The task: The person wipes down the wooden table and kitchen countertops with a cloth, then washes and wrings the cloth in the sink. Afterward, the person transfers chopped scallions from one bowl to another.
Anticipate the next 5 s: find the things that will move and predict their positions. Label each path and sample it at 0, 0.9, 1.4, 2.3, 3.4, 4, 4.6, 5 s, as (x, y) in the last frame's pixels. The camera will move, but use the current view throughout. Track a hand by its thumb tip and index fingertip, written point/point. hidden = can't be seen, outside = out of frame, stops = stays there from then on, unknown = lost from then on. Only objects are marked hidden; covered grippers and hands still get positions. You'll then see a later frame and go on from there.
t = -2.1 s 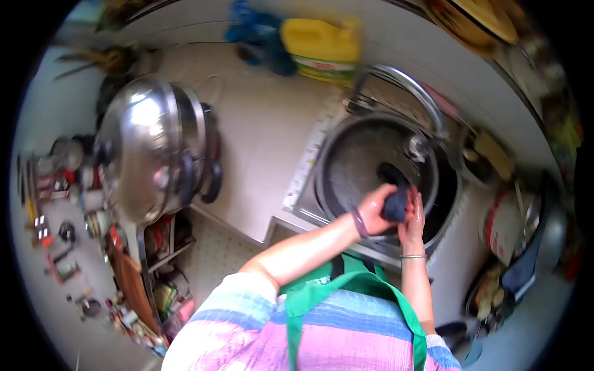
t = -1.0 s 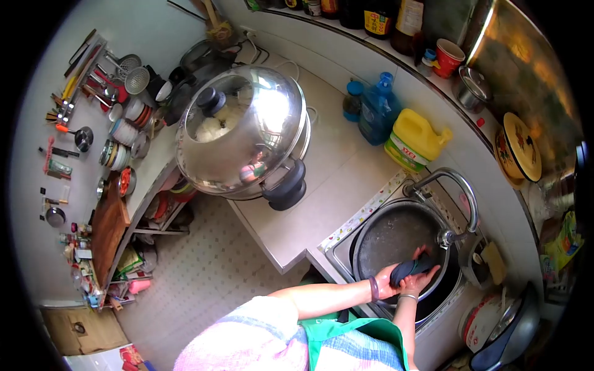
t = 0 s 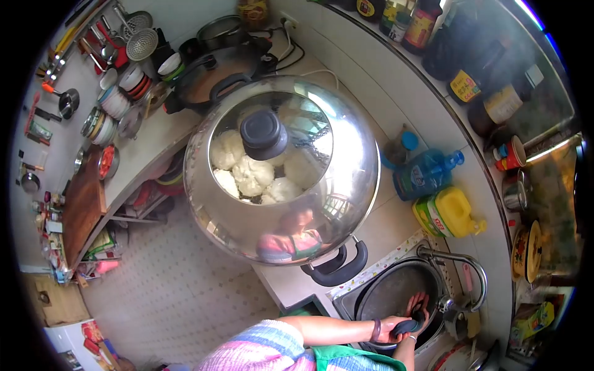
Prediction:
gray and green cloth: (407, 326) (410, 323) (412, 331) (433, 341) (412, 329) (405, 324) stops
left hand: (411, 317)/(412, 329) (404, 329)/(402, 321) (410, 321)/(407, 325) (421, 365)/(424, 362) (404, 349)/(405, 348) (393, 344)/(398, 343) (394, 342)/(396, 341) (396, 339)/(398, 338)
right hand: (427, 309)/(429, 295) (425, 303)/(422, 301) (401, 345)/(409, 346) (450, 315)/(444, 322) (438, 312)/(429, 316) (438, 315)/(427, 318) stops

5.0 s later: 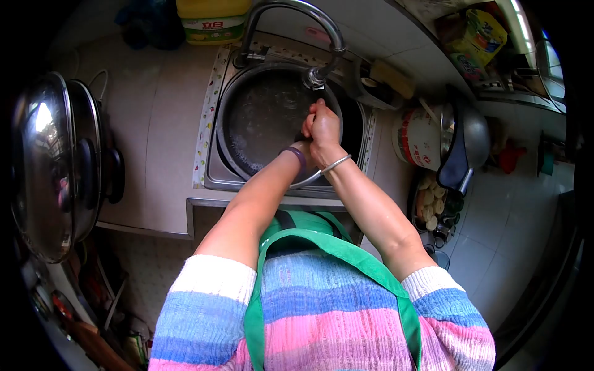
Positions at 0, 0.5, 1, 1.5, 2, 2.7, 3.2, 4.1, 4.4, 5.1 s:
gray and green cloth: (302, 137) (329, 134) (347, 119) (369, 140) (377, 142) (401, 97) (382, 176) (349, 122) (333, 177) (319, 111)
left hand: (319, 159)/(322, 155) (320, 178)/(328, 170) (343, 130)/(343, 117) (277, 91)/(261, 76) (394, 95)/(421, 92) (307, 63)/(341, 39) (311, 105)/(360, 81) (380, 194)/(420, 97) (415, 69)/(438, 34) (395, 270)/(504, 155)
right hand: (320, 99)/(310, 110) (349, 89)/(341, 99) (383, 106)/(375, 64) (475, 124)/(452, 93) (426, 153)/(392, 118) (472, 116)/(476, 98) (311, 108)/(318, 31) (416, 137)/(351, 109) (376, 175)/(304, 130) (322, 124)/(346, 72)

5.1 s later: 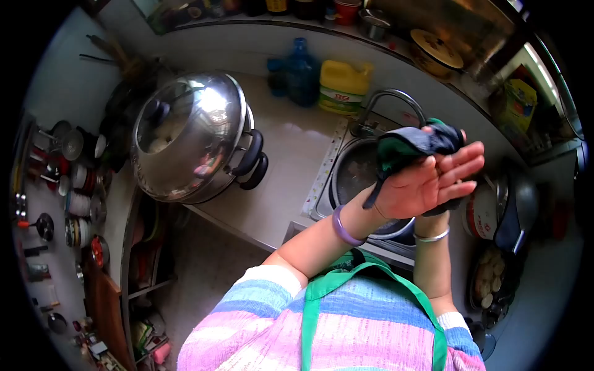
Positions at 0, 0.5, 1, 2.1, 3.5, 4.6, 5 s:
gray and green cloth: (413, 148) (394, 180) (449, 306) (490, 339) stops
larger steel bowl: hidden hidden (408, 366) (408, 366) (436, 324) (412, 310) (379, 307)
chopped scallions: hidden hidden (405, 365) (405, 365) (433, 323) (408, 306) (371, 303)
left hand: (436, 158)/(464, 133) (376, 169)/(384, 161) (427, 263)/(432, 254) (434, 315)/(430, 312) (454, 329)/(450, 325) (419, 316)/(419, 306) (378, 329)/(382, 298)
right hand: (413, 160)/(425, 134) (350, 214)/(376, 162) (409, 282)/(419, 267) (413, 333)/(411, 329) outside/(458, 364) (410, 342)/(408, 335) (383, 320)/(379, 317)

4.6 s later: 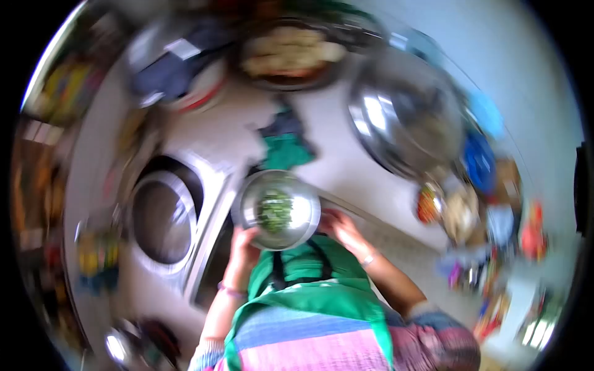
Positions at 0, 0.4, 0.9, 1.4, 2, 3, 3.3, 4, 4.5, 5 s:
larger steel bowl: (277, 210) (252, 260) (247, 359) outside outside outside outside outside stops
chopped scallions: (274, 211) (242, 278) outside outside outside outside outside outside outside outside
left hand: (254, 232)/(257, 215) (235, 302)/(218, 275) outside outside outside outside outside outside stops
right hand: (328, 215)/(320, 211) (291, 239)/(289, 240) (248, 345)/(248, 341) outside outside outside outside outside outside outside

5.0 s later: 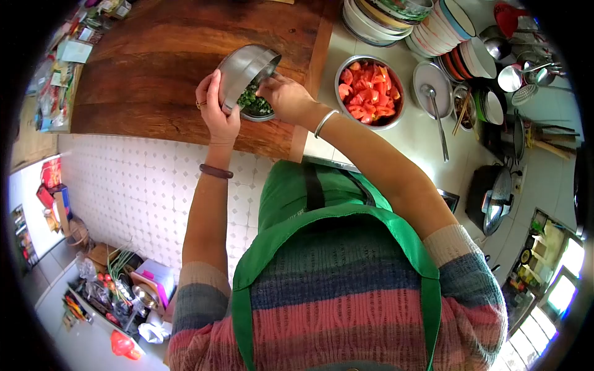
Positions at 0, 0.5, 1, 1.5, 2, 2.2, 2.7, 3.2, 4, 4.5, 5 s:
larger steel bowl: (247, 76) (244, 73) (246, 69) (239, 64) (249, 59) (245, 61) (250, 61) (250, 59) (243, 65) (246, 65) (250, 62)
left hand: (231, 99)/(219, 71) (225, 97)/(216, 66) (224, 90)/(212, 60) (212, 76)/(203, 50) (211, 59)/(217, 47) (197, 58)/(216, 50) (203, 55)/(218, 48) (212, 51)/(214, 38) (221, 65)/(208, 46) (231, 77)/(214, 51) (238, 80)/(220, 51)
right hand: (274, 102)/(260, 93) (266, 97)/(254, 86) (250, 85)/(245, 76) (254, 85)/(245, 76) (233, 66)/(217, 51) (243, 74)/(225, 63) (249, 87)/(229, 79) (255, 79)/(243, 67) (252, 75)/(245, 63) (262, 93)/(254, 87) (264, 71)/(262, 63)

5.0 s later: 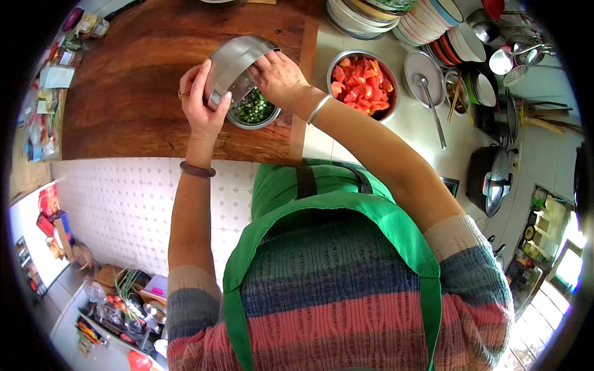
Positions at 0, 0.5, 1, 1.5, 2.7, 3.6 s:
larger steel bowl: (240, 70) (239, 68) (234, 64) (240, 63) (177, 105) (341, 73)
small steel bowl: (252, 105) (252, 105) (252, 105) (252, 105) (285, 101) (495, 136)
chopped scallions: (252, 108) (252, 108) (252, 108) (252, 108) (287, 105) (493, 135)
left hand: (230, 91)/(208, 62) (228, 86)/(205, 59) (221, 84)/(196, 60) (224, 82)/(201, 57) (151, 135)/(159, 119) (335, 80)/(318, 71)
right hand: (255, 78)/(251, 69) (251, 106)/(240, 98) (252, 99)/(237, 88) (254, 106)/(245, 97) (296, 104)/(302, 105) (480, 141)/(477, 139)

